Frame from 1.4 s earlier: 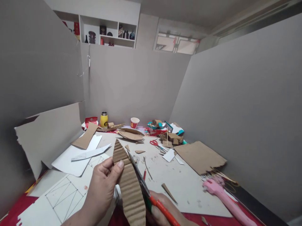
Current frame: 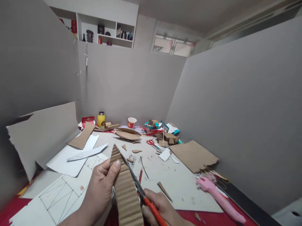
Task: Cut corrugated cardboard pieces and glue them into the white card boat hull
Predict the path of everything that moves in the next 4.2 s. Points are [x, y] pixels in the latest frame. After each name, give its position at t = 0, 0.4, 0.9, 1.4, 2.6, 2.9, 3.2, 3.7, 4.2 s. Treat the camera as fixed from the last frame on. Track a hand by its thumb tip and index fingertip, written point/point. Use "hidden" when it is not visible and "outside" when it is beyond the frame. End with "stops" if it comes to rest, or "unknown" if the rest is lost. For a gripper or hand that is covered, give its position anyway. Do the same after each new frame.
leaf-shaped corrugated cardboard piece: [126, 191] [122, 191] [126, 194] [102, 175] [93, 156] [86, 148] [89, 146] [122, 185] [126, 170]
large scissors with green and orange handles: [142, 193] [140, 194] [141, 195] [154, 169] [167, 176] [170, 178] stops
white card boat hull: [114, 192] [114, 192] [114, 192] [114, 192] [120, 167] [126, 142] [130, 149] [125, 171] [124, 176]
left hand: [123, 162]/[129, 166] [117, 157]/[120, 164] [123, 161]/[124, 168] [101, 141]/[101, 143] [91, 136]/[89, 140] [78, 133]/[76, 137] [79, 133]/[75, 137] [120, 156]/[115, 155] [123, 146]/[119, 146]
right hand: [140, 211]/[133, 207] [136, 218]/[136, 210] [135, 215]/[136, 208] [152, 176]/[160, 185] [120, 144]/[121, 140] [134, 141]/[135, 137] [135, 133]/[135, 132] [122, 155]/[122, 154] [124, 148]/[125, 146]

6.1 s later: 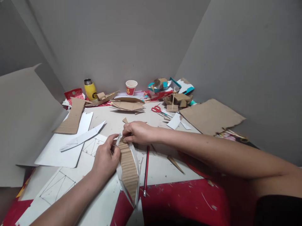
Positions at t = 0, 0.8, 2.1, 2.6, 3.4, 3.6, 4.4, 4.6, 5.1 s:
leaf-shaped corrugated cardboard piece: [128, 166] [128, 168] [127, 173] [128, 174] [124, 173] [124, 173] [123, 182] [122, 184] [129, 186]
white card boat hull: [128, 171] [129, 169] [129, 174] [130, 176] [126, 175] [125, 177] [123, 180] [122, 181] [129, 184]
left hand: [117, 147]/[120, 136] [117, 147]/[119, 134] [124, 142]/[129, 133] [123, 143]/[128, 133] [121, 144]/[122, 132] [119, 148]/[119, 140] [116, 166]/[119, 157] [115, 167]/[119, 157] [119, 170]/[123, 158]
right hand: [125, 142]/[125, 141] [124, 138]/[124, 139] [124, 142]/[129, 143] [129, 143]/[128, 145] [131, 144]/[124, 139] [130, 145]/[125, 135] [129, 181]/[129, 184] [128, 181]/[128, 185] [132, 180]/[132, 186]

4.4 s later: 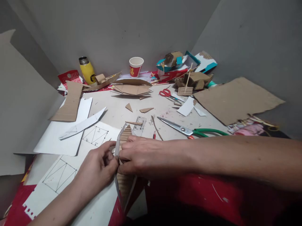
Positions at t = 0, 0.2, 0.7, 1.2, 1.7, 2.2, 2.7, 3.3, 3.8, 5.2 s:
leaf-shaped corrugated cardboard piece: [125, 173] [124, 174] [131, 176] [129, 163] [126, 173] [124, 174] [124, 179] [123, 180] [120, 180] [97, 184]
white card boat hull: [124, 171] [123, 171] [131, 175] [130, 166] [132, 178] [129, 179] [128, 182] [128, 184] [124, 185] [93, 219]
left hand: [117, 156]/[120, 146] [116, 157]/[120, 146] [120, 160]/[124, 148] [117, 160]/[123, 141] [115, 134]/[128, 135] [111, 137]/[118, 137] [113, 153]/[116, 144] [114, 151]/[116, 140] [113, 138]/[119, 135] [61, 139]/[98, 145]
right hand: [131, 172]/[131, 175] [130, 172]/[130, 175] [135, 172]/[134, 177] [135, 134]/[137, 137] [129, 142]/[137, 147] [135, 145]/[139, 154] [132, 147]/[135, 152] [138, 147]/[134, 149] [124, 138]/[123, 139] [114, 208]/[105, 190]

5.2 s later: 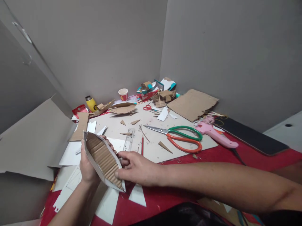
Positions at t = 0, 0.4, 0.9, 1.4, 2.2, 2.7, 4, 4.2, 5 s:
leaf-shaped corrugated cardboard piece: [105, 160] [103, 154] [116, 158] [117, 166] [114, 158] [105, 117] [93, 143] [92, 144] [91, 145]
large scissors with green and orange handles: [168, 132] [168, 132] [168, 132] [168, 132] [168, 132] [168, 132] [169, 131] [153, 143] [139, 150]
white card boat hull: [104, 163] [102, 156] [115, 161] [118, 168] [113, 166] [95, 168] stops
left hand: [87, 139]/[104, 138] [85, 137]/[100, 135] [103, 139]/[114, 136] [110, 139]/[118, 140] [109, 138]/[117, 141] [85, 134]/[79, 129] [109, 141]/[110, 145] [108, 142]/[111, 148] [108, 142]/[111, 157]
right hand: [116, 176]/[110, 167] [121, 164]/[114, 152] [117, 167]/[114, 154] [117, 136]/[117, 133] [121, 130]/[122, 132] [131, 107]/[137, 110] [167, 140]/[169, 139] [155, 157]/[152, 150] [135, 164]/[141, 163]

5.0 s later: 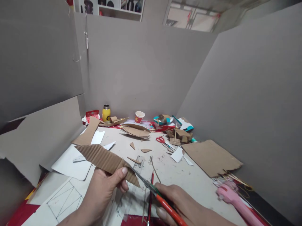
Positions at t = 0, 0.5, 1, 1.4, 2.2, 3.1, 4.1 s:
leaf-shaped corrugated cardboard piece: [107, 161] [107, 162] [110, 163] [109, 160] [138, 191] [145, 197] [146, 195]
large scissors with green and orange handles: [154, 190] [153, 192] [154, 193] [156, 190] [161, 192] [162, 188] [164, 186]
left hand: [128, 167]/[126, 187] [129, 167]/[127, 183] [129, 169]/[128, 184] [125, 163]/[128, 173] [149, 188]/[144, 183] [136, 172]/[129, 158] [137, 168]/[131, 160]
right hand: [154, 211]/[156, 210] [152, 209]/[157, 213] [153, 209]/[164, 221] [157, 205]/[164, 212] [160, 215]/[167, 211] [158, 209]/[163, 199] [158, 199]/[163, 198]

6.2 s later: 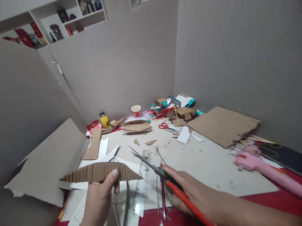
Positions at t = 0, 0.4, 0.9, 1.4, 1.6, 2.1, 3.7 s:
leaf-shaped corrugated cardboard piece: [101, 172] [105, 175] [106, 177] [107, 177] [106, 172] [91, 168] [194, 126]
large scissors with green and orange handles: [162, 173] [159, 181] [159, 187] [160, 187] [164, 166] [174, 150] [179, 150]
white card boat hull: [120, 202] [120, 202] [120, 202] [120, 202] [120, 202] [120, 202] [96, 149]
left hand: [115, 169]/[114, 195] [120, 173]/[116, 199] [122, 175]/[116, 201] [122, 173]/[119, 203] [119, 169]/[121, 188] [107, 164]/[110, 165] [90, 149]/[89, 146]
right hand: [166, 196]/[166, 186] [166, 206]/[169, 199] [170, 210]/[176, 206] [166, 205]/[176, 211] [163, 178]/[174, 184] [175, 153]/[176, 148] [207, 125]/[206, 124]

